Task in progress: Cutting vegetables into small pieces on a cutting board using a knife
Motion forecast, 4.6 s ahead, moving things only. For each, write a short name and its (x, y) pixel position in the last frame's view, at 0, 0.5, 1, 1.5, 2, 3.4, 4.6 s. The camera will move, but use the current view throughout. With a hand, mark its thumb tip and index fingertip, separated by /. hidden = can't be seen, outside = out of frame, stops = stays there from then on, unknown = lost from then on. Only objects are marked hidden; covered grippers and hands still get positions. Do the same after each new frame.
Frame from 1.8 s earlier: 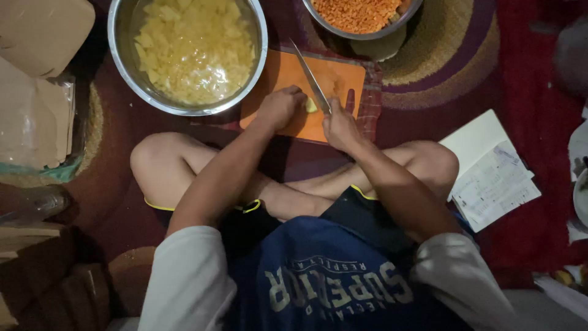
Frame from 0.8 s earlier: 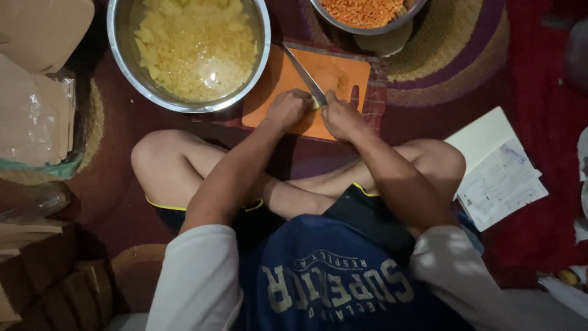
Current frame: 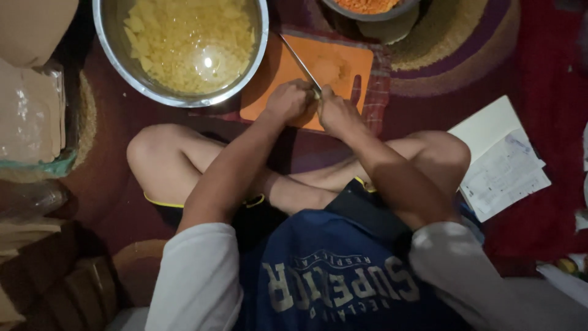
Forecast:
kitchen knife with black handle: (311, 81) (316, 83) (316, 80) (313, 79) (337, 74) (315, 78) (316, 87)
left hand: (318, 103)/(311, 103) (314, 99)/(314, 94) (319, 101)/(311, 99) (320, 105)/(315, 99) (316, 94)/(323, 83) (316, 99)/(314, 89) (309, 97)/(307, 90)
right hand: (321, 101)/(324, 101) (327, 107)/(331, 101) (324, 101)/(329, 93) (319, 106)/(325, 99) (338, 94)/(344, 84) (324, 102)/(328, 96) (322, 111)/(328, 103)

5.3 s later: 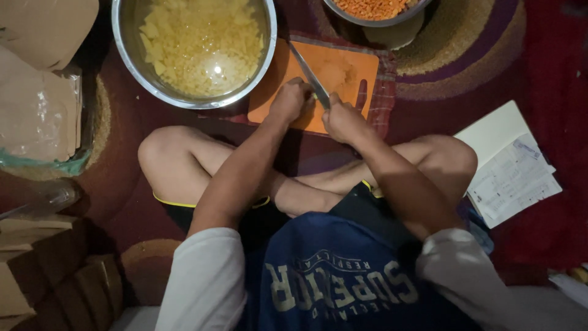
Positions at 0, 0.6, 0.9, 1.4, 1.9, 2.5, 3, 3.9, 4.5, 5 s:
kitchen knife with black handle: (320, 90) (338, 87) (335, 90) (329, 92) (330, 87) (240, 43) (279, 77) (343, 102) (338, 98) (335, 87)
yellow potato piece: (312, 96) (322, 95) (326, 95) (327, 97) (333, 87) (233, 38) hidden hidden hidden hidden
left hand: (313, 98)/(312, 93) (316, 103)/(315, 93) (320, 103)/(322, 89) (327, 106)/(323, 90) (331, 99)/(332, 78) (246, 70)/(245, 38) (223, 36)/(191, 16) (246, 26)/(250, 26) (232, 39)/(232, 39) (308, 93)/(320, 98)
right hand: (325, 112)/(333, 104) (337, 104)/(343, 94) (342, 105)/(344, 102) (337, 104)/(339, 105) (337, 99)/(334, 105) (260, 66)/(239, 50) (299, 100)/(281, 90) (354, 124)/(343, 107) (350, 124)/(345, 97) (339, 107)/(342, 98)

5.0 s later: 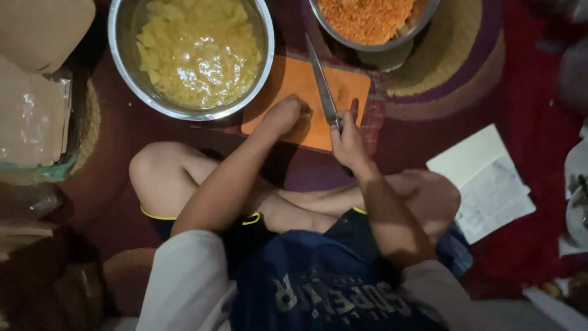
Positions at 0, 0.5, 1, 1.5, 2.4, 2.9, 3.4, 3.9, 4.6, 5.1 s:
kitchen knife with black handle: (329, 105) (320, 107) (312, 102) (311, 105) (326, 104) (318, 104) (313, 101) (315, 105) (310, 105) (310, 107)
left hand: (302, 110)/(314, 114) (306, 109)/(309, 106) (306, 103)/(310, 104) (303, 101)/(309, 105) (309, 111)/(308, 105) (309, 117)/(304, 103) (308, 116)/(305, 107) stops
right hand: (332, 125)/(336, 116) (327, 129)/(328, 119) (324, 128)/(324, 123) (322, 128)/(325, 118) (329, 124)/(334, 120) (322, 124)/(327, 119) (322, 127)/(327, 115) (320, 126)/(325, 120) (315, 126)/(320, 121) (314, 131)/(320, 126)

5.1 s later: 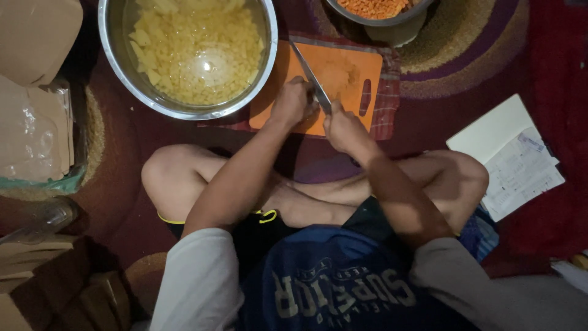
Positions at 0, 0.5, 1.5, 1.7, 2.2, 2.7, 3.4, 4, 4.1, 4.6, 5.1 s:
kitchen knife with black handle: (321, 95) (336, 85) (337, 94) (312, 69) (335, 89) (352, 111) (345, 100) (323, 96) stops
yellow potato piece: (315, 97) (317, 93) (330, 93) (304, 65) hidden hidden hidden hidden hidden hidden hidden
left hand: (316, 106)/(313, 96) (314, 103)/(313, 87) (333, 104)/(337, 79) (313, 78)/(318, 70) (235, 33)/(233, 34) (220, 47)/(227, 47) (320, 102)/(320, 98) (311, 98)/(311, 97) (312, 96)/(312, 95) (309, 97)/(310, 100) (307, 98)/(305, 97)
right hand: (327, 119)/(332, 114) (340, 103)/(348, 99) (345, 110)/(342, 112) (321, 84)/(325, 91) (347, 97)/(347, 94) (360, 119)/(365, 127) (346, 116)/(350, 108) (333, 127)/(337, 119) (335, 125)/(337, 117) (331, 120)/(336, 114) (330, 113)/(336, 100)

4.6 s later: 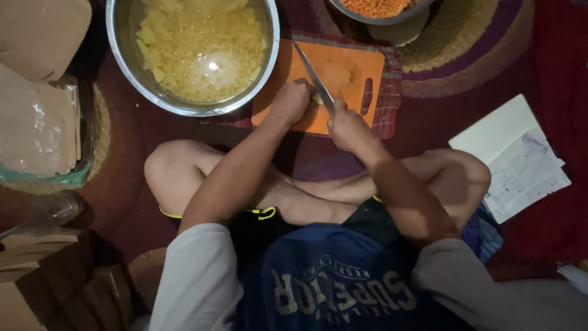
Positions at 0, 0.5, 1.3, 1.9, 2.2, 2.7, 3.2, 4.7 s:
kitchen knife with black handle: (322, 92) (325, 92) (319, 94) (349, 93) (343, 97) (339, 95) (333, 92) (325, 88)
left hand: (311, 95)/(312, 98) (308, 95)/(307, 94) (308, 91)/(306, 98) (313, 102)/(318, 89) (318, 105)/(323, 92) (315, 104)/(324, 92) (319, 108)/(317, 98) (321, 108)/(320, 96)
right hand: (332, 118)/(337, 112) (331, 110)/(337, 98) (328, 121)/(333, 113) (349, 116)/(363, 88) (345, 115)/(351, 106) (342, 118)/(347, 108) (340, 116)/(342, 111) (328, 110)/(335, 101)

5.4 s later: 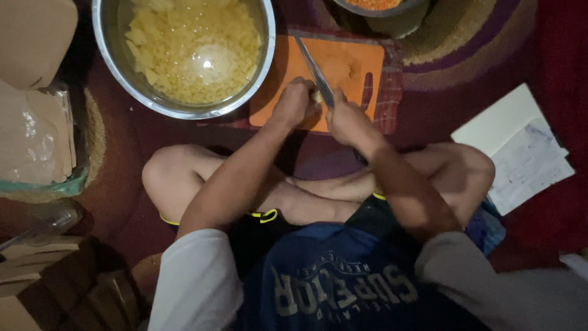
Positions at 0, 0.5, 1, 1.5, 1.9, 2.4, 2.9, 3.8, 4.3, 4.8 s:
kitchen knife with black handle: (324, 90) (319, 86) (319, 89) (334, 94) (324, 94) (313, 77) (251, 48) (362, 92) (348, 105) (350, 104)
yellow potato piece: (317, 97) (316, 97) (316, 99) (324, 97) (321, 94) (306, 72) hidden hidden hidden hidden
left hand: (317, 107)/(314, 95) (314, 107)/(315, 93) (313, 104)/(312, 99) (321, 104)/(323, 91) (320, 102)/(316, 90) (304, 86)/(298, 58) (258, 58)/(260, 32) (234, 57)/(236, 54) (257, 74)/(253, 78) (257, 80)/(256, 70)
right hand: (330, 113)/(336, 101) (324, 109)/(330, 99) (324, 108)/(326, 96) (343, 109)/(346, 105) (331, 108)/(335, 108) (319, 90)/(326, 96) (263, 67)/(259, 64) (376, 122)/(362, 102) (360, 124)/(351, 106) (360, 123)/(352, 109)

